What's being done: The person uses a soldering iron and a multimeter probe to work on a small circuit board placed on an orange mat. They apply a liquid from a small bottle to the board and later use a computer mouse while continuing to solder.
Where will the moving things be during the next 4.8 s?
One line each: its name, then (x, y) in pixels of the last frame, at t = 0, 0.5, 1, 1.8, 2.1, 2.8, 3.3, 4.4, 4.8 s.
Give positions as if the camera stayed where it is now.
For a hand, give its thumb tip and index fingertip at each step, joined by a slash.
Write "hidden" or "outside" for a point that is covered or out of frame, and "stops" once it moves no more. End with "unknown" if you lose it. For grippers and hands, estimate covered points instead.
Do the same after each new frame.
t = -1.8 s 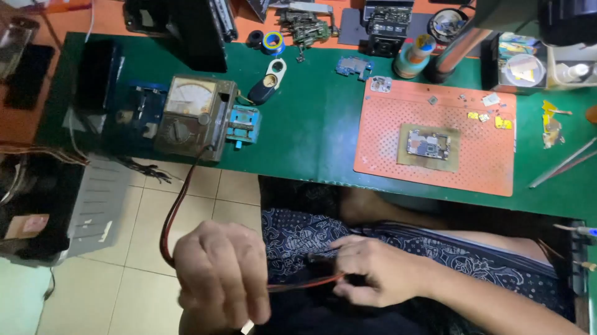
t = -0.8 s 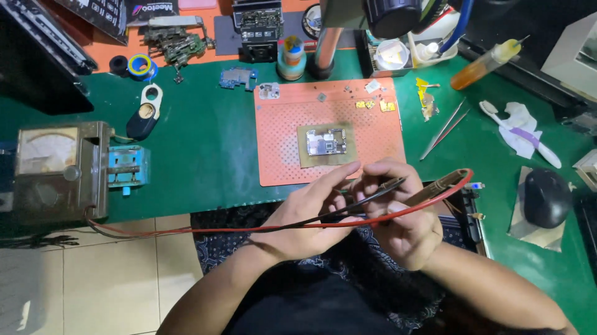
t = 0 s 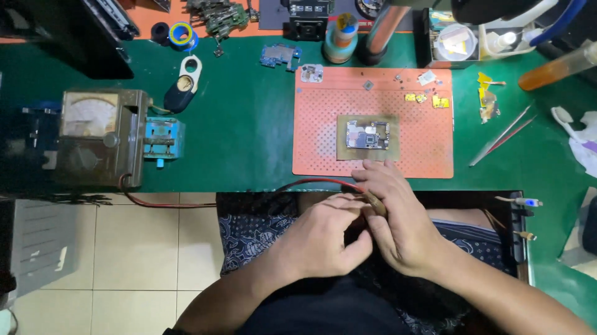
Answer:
red multimeter probe: (375, 203) (334, 220) (256, 124) (328, 126) (329, 128) (332, 119) stops
black multimeter probe: (363, 196) (349, 214) (479, 196) (423, 175) (420, 179) (406, 191) (405, 191) (395, 195) (400, 192)
left hand: (366, 228)/(377, 215) (354, 228)/(357, 222) (309, 160)/(290, 128) (348, 138)/(354, 132) (348, 137)/(354, 134) (349, 134)/(355, 124) (350, 133)/(356, 123) (349, 131)/(351, 122) (351, 134)/(356, 123)
right hand: (373, 210)/(361, 181) (360, 225)/(355, 199) (506, 226)/(499, 154) (398, 168)/(395, 151) (395, 167)/(391, 152) (383, 172)/(383, 158) (382, 170)/(381, 158) (375, 173)/(376, 159) (380, 175)/(380, 159)

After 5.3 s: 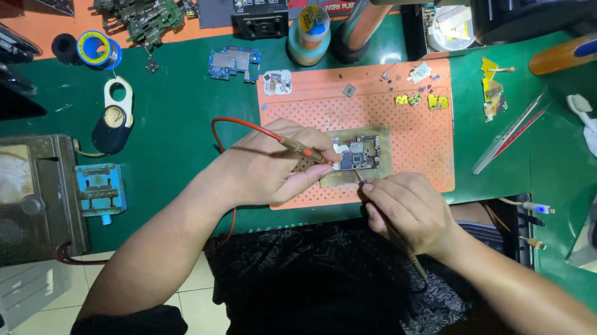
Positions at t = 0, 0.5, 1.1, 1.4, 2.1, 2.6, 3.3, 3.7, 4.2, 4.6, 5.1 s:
red multimeter probe: (306, 151) (313, 151) (312, 149) (307, 152) (303, 153) (312, 155) (307, 154) (305, 155) (326, 295) (259, 324) (320, 287)
black multimeter probe: (394, 231) (396, 237) (395, 235) (393, 231) (395, 232) (396, 237) (397, 232) (405, 238) (449, 284) (272, 299) (339, 290)
left hand: (328, 171)/(332, 155) (327, 174)/(330, 163) (325, 173)/(330, 159) (328, 171)/(333, 158) (327, 174)/(332, 157) (327, 176)/(333, 165) (327, 173)/(334, 158) (330, 173)/(334, 159) (361, 283)/(383, 269) (272, 324)/(266, 316) unknown
right hand: (368, 209)/(366, 191) (369, 210)/(368, 191) (368, 207)/(368, 190) (368, 210)/(366, 190) (370, 209)/(368, 192) (371, 214)/(371, 194) (371, 210)/(370, 192) (379, 216)/(376, 196) (406, 260)/(392, 239) outside/(375, 303) (513, 129)/(526, 109)

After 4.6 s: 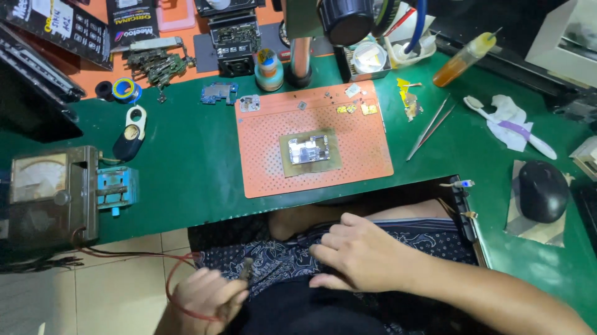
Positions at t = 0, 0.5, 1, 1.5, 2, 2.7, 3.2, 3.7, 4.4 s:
red multimeter probe: (233, 293) (295, 276) (335, 265) hidden hidden hidden hidden hidden hidden
black multimeter probe: (245, 272) (307, 269) (360, 267) hidden hidden hidden hidden hidden hidden
small bottle of yellow liquid: (409, 50) (409, 50) (403, 44) (408, 94) (347, 146) (342, 153) (341, 152) (339, 152) (328, 157)
right hand: (309, 283)/(326, 256) (405, 110)/(413, 97) (393, 46)/(409, 58) (403, 88)/(417, 85) (347, 147)/(346, 135) (337, 157)/(339, 145) (336, 155)/(338, 146) (335, 155)/(337, 145) (326, 166)/(327, 149)

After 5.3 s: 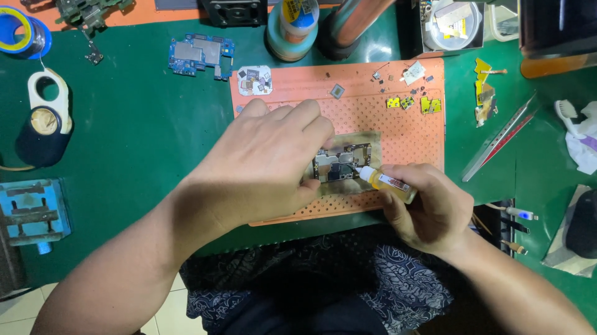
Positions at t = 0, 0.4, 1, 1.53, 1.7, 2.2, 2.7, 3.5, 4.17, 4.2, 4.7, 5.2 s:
small bottle of yellow liquid: (389, 184) (392, 185) (389, 191) (390, 190) (390, 190) (472, 152) (535, 96) (580, 86) (525, 65) (522, 69) (518, 108) hidden
left hand: (307, 182)/(314, 149) (306, 182)/(313, 150) (315, 180)/(310, 151) (313, 179)/(308, 152) (313, 180)/(310, 151) (311, 179)/(316, 148) (322, 195)/(329, 154) (376, 206)/(396, 166) outside/(312, 318) outside/(296, 313) (139, 247)/(97, 236) (161, 295)/(166, 283)
right hand: (386, 195)/(389, 173) (387, 197)/(391, 177) (384, 200)/(386, 180) (385, 202)/(386, 179) (386, 199)/(387, 178) (466, 156)/(491, 140) (525, 98)/(548, 92) (539, 163)/(588, 125) (510, 81)/(536, 86) (514, 83)/(539, 85) (482, 110)/(498, 94) (384, 312)/(378, 258)

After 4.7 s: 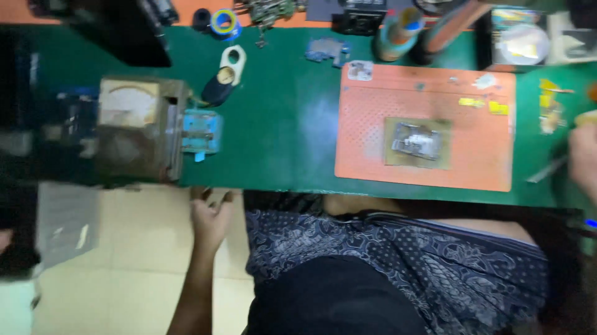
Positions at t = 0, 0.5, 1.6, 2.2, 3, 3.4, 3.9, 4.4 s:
black multimeter probe: hidden hidden (462, 219) (476, 208) (491, 194) (501, 196) (496, 190) (495, 191)
small bottle of yellow liquid: (586, 121) hidden outside stops
left hand: (235, 191)/(208, 177) (254, 219)/(258, 214) (428, 256)/(449, 228) (428, 230)/(457, 221) (425, 155)/(425, 138) (427, 151)/(427, 139) (431, 147)/(430, 141) (432, 151)/(431, 143)
right hand: (550, 122)/(567, 109) (439, 272)/(440, 221) (426, 302)/(418, 270) (428, 224)/(415, 200) (466, 191)/(465, 159) (458, 176)/(457, 161) (460, 172)/(458, 157) (458, 170)/(455, 157)

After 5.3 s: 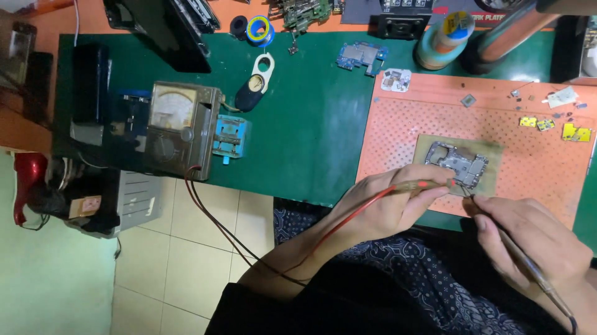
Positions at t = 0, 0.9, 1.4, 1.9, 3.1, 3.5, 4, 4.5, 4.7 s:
red multimeter probe: (420, 185) (411, 179) (415, 179) (418, 179) (421, 177) (421, 177) (421, 178) (417, 171) (428, 165)
black multimeter probe: (516, 252) (515, 252) (514, 253) (510, 255) (493, 256) (495, 256) (496, 256) (498, 252) (500, 251)
left hand: (441, 198)/(446, 173) (448, 183)/(448, 170) (450, 182)/(448, 172) (453, 182)/(451, 172) (439, 193)/(440, 172) (439, 194)/(440, 172) (440, 194)/(439, 172) (449, 182)/(451, 163) (457, 184)/(457, 165)
right hand: (479, 220)/(475, 203) (474, 218)/(474, 200) (472, 217)/(472, 198) (475, 217)/(471, 201) (464, 225)/(465, 205) (466, 224)/(466, 206) (467, 227)/(469, 208) (464, 221)/(463, 204) (466, 221)/(464, 205)

